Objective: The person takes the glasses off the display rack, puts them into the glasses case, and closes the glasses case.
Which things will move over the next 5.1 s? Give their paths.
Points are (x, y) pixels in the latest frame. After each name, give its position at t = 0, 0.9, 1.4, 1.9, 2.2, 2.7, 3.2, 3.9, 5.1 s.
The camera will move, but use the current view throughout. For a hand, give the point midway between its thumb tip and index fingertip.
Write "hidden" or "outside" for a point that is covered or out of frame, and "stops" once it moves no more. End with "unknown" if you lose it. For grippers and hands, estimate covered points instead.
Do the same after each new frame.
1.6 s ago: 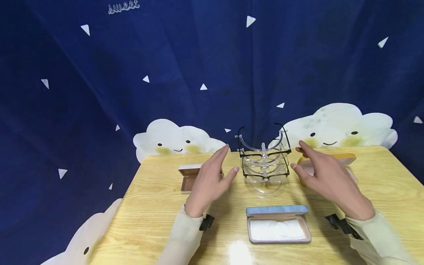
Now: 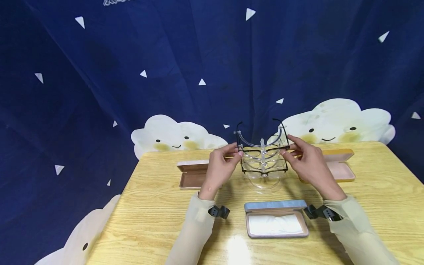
right hand: (285, 143) (286, 142) (285, 142) (285, 144) (284, 145) (284, 147) (283, 149) (285, 150) (285, 154)

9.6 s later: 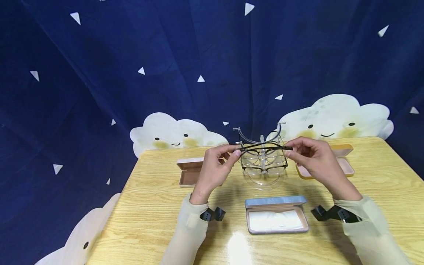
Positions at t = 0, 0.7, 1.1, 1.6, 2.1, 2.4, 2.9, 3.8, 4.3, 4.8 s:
black half-rim glasses: (265, 149) (265, 149) (265, 149) (265, 150) (266, 154) (268, 163) (273, 178) (275, 204) (277, 213) (278, 216)
left hand: (243, 150) (243, 152) (243, 152) (243, 154) (244, 159) (248, 167) (251, 182) (253, 210) (256, 217) (257, 219)
right hand: (286, 150) (286, 150) (286, 150) (286, 151) (287, 154) (291, 162) (297, 177) (301, 202) (302, 212) (301, 216)

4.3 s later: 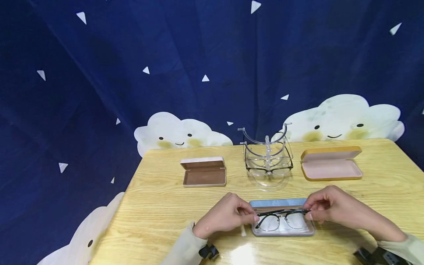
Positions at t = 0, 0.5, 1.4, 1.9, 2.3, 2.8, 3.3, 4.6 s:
black half-rim glasses: (282, 215) (283, 218) (279, 216) (268, 207) stops
blue glasses case: (282, 218) (281, 215) (279, 212) (270, 204) stops
left hand: (260, 220) (261, 221) (260, 221) (250, 207) (250, 204) (250, 204) (249, 203) (243, 201)
right hand: (308, 215) (306, 219) (299, 214) (290, 208) (289, 205) (290, 206) (290, 206) (297, 203)

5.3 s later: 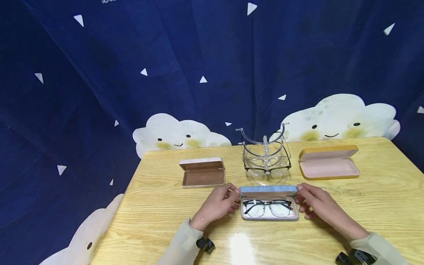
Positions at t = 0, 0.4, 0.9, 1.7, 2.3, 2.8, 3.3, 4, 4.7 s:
left hand: (241, 193) (244, 190) (244, 191) (245, 192) (245, 193) (245, 194) (245, 198) (245, 204) (246, 204)
right hand: (297, 191) (294, 190) (293, 191) (293, 192) (294, 195) (294, 193) (295, 196) (291, 203) (291, 203)

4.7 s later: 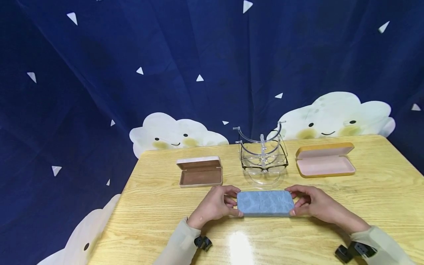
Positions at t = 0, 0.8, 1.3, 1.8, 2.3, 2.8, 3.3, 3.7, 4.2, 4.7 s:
left hand: (244, 203) (238, 187) (234, 169) (236, 164) (241, 158) (243, 156) (243, 157) (244, 156) (245, 157) (245, 160)
right hand: (288, 201) (294, 190) (298, 172) (296, 160) (290, 154) (286, 153) (285, 153) (286, 154) (287, 155) (289, 157)

